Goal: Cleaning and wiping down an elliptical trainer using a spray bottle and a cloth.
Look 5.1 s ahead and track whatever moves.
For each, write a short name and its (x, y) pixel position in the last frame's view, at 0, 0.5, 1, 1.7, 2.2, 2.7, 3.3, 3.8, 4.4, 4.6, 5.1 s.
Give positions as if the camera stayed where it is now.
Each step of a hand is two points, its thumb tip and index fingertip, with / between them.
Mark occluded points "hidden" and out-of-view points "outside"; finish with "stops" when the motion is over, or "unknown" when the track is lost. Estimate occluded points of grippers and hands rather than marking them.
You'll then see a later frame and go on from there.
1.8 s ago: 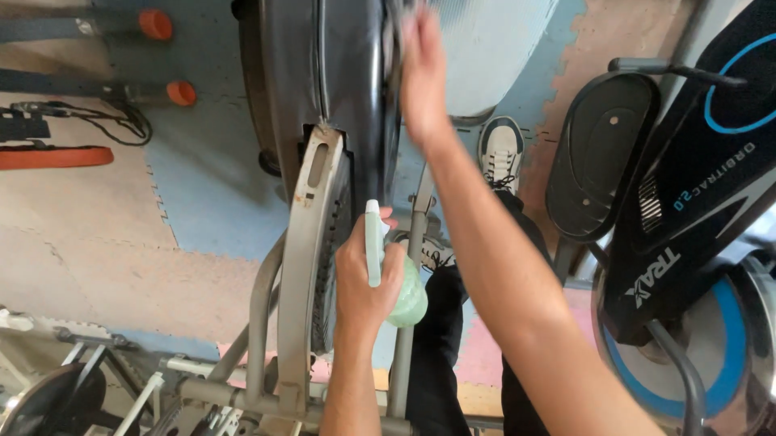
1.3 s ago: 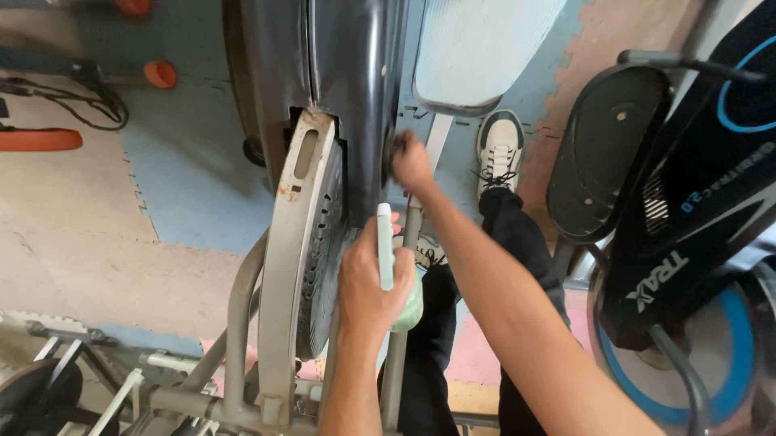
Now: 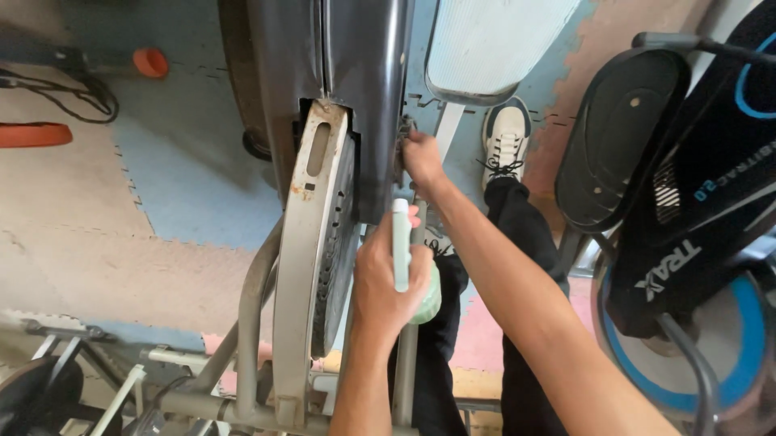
green spray bottle: (416, 279) (422, 292) (412, 365) (370, 408) outside outside outside (474, 404) (438, 407) (403, 413) (331, 373)
gray cleaning cloth: (405, 136) (421, 103) (411, 203) (396, 195) (414, 240) (455, 294) (450, 318) (554, 278) (459, 279) (388, 281) (303, 309)
left hand: (410, 245)/(411, 212) (413, 256)/(413, 227) (394, 327)/(392, 301) (353, 372)/(330, 332) outside/(368, 408) outside outside (467, 400)/(433, 365) (444, 403)/(421, 374) (407, 404)/(394, 382) (325, 380)/(281, 366)
right hand: (404, 139)/(398, 137) (418, 126)/(407, 121) (421, 202)/(413, 205) (401, 202)/(393, 195) (423, 241)/(416, 237) (465, 295)/(463, 292) (459, 323)/(454, 313) (563, 282)/(560, 284) (467, 280)/(463, 274) (397, 282)/(390, 273) (317, 310)/(314, 284)

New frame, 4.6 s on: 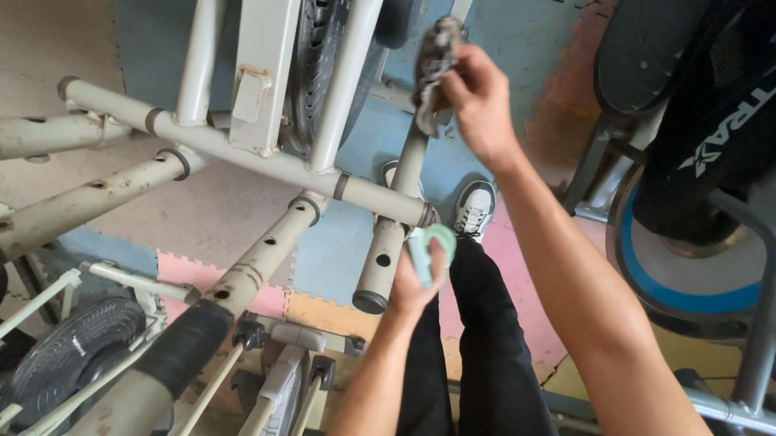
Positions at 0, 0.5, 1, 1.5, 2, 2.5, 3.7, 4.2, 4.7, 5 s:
green spray bottle: (430, 249) (351, 196) (321, 181) (324, 179) (346, 241) (470, 247) (502, 26) stops
gray cleaning cloth: (435, 70) (330, 96) (369, 38) (350, 87) (348, 75) (517, 176) (524, 57) (527, 50) outside outside
left hand: (436, 240)/(423, 213) (343, 205)/(295, 170) (337, 193)/(311, 153) (330, 182)/(313, 151) (347, 240)/(314, 209) (490, 251)/(464, 204) (503, 120)/(491, 104) (550, 136)/(526, 107) (378, 29)/outside (377, 39)/outside
right hand: (447, 70)/(440, 57) (345, 106)/(349, 54) (379, 35)/(380, 15) (353, 100)/(355, 74) (354, 93)/(356, 85) (523, 169)/(514, 148) (517, 71)/(528, 55) (526, 63)/(529, 46) outside outside

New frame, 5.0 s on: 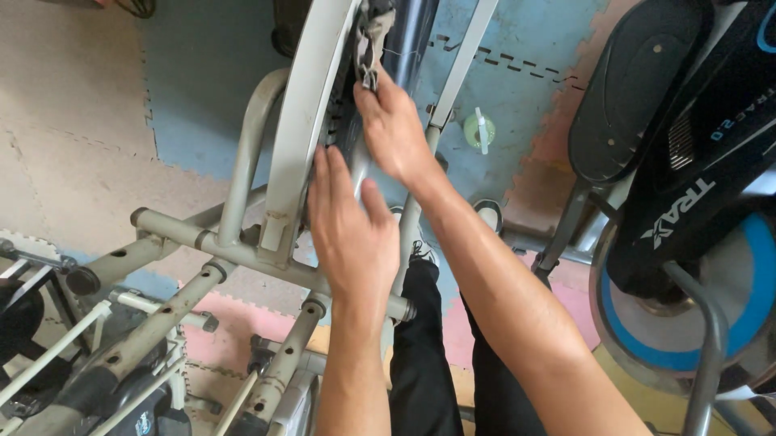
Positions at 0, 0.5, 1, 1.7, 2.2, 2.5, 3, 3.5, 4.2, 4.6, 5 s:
gray cleaning cloth: (373, 39) (370, 43) outside (383, 11) (366, 27) (402, 5) (393, 45) (394, 17) (394, 5) (351, 61) outside
left hand: (368, 184)/(334, 149) (364, 186)/(320, 155) (391, 185)/(326, 143) (400, 198)/(327, 145) (404, 199)/(326, 144) (408, 201)/(329, 143) (415, 184)/(328, 137) (380, 199)/(318, 165) (381, 177)/(323, 133) (389, 189)/(314, 137) (397, 196)/(318, 130)
right hand: (363, 86)/(359, 58) (366, 89)/(364, 90) outside (411, 12)/outside (382, 78)/(361, 40) (426, 5)/outside (403, 75)/(391, 41) (402, 27)/outside (412, 3)/outside (364, 98)/(353, 55) (411, 8)/outside

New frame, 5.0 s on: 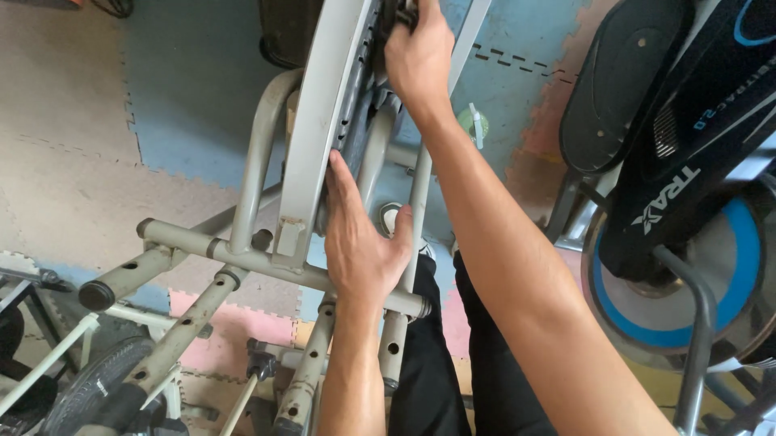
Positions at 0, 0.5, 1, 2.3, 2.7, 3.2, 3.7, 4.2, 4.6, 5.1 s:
gray cleaning cloth: (398, 19) (364, 64) (371, 67) (384, 50) (395, 31) (392, 35) (384, 76) (393, 51) (371, 105) (433, 37)
left hand: (406, 212)/(329, 154) (406, 210)/(331, 154) (411, 209)/(333, 152) (408, 193)/(342, 157) (413, 196)/(339, 155) (414, 199)/(338, 155) (410, 207)/(341, 149) (411, 204)/(343, 147) (408, 207)/(338, 147) (408, 191)/(346, 147)
right hand: (409, 27)/outside (375, 92)/(370, 63) (388, 102)/(377, 80) (403, 87)/(389, 58) (406, 53)/(407, 27) (411, 8)/(412, 7) (395, 90)/(391, 75) (406, 37)/(406, 23) (378, 121)/(382, 111) (448, 39)/(460, 14)

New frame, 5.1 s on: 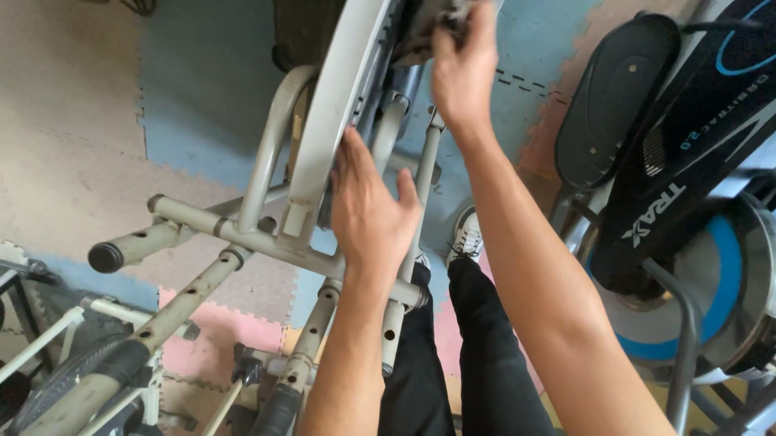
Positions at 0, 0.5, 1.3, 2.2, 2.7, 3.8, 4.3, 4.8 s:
gray cleaning cloth: (430, 27) (386, 66) (389, 58) (380, 27) (384, 21) (388, 27) (392, 31) (381, 69)
right hand: (445, 28)/(456, 4) (392, 73)/(398, 61) (391, 73)/(399, 61) (398, 8)/(398, 3) (392, 43)/(392, 19) (413, 41)/(398, 10) (400, 70)/(381, 38) (388, 108)/(372, 87)

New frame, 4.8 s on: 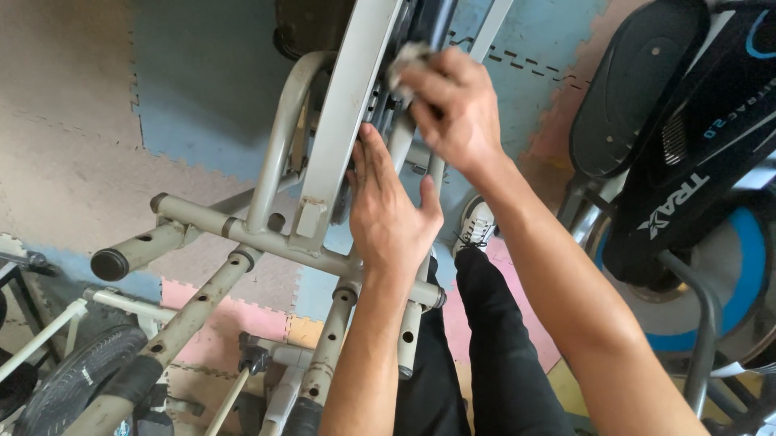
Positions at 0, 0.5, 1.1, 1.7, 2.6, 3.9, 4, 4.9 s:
gray cleaning cloth: (407, 67) (417, 35) (416, 19) (385, 70) (386, 75) hidden hidden (391, 62)
left hand: (429, 180)/(363, 125) (423, 164)/(361, 118) (417, 161)/(357, 124) (414, 159)/(353, 119) (419, 166)/(358, 116) stops
right hand: (413, 108)/(398, 85) (415, 37)/(417, 13) (427, 11)/outside (390, 93)/(406, 87) (391, 92)/(397, 79) unknown

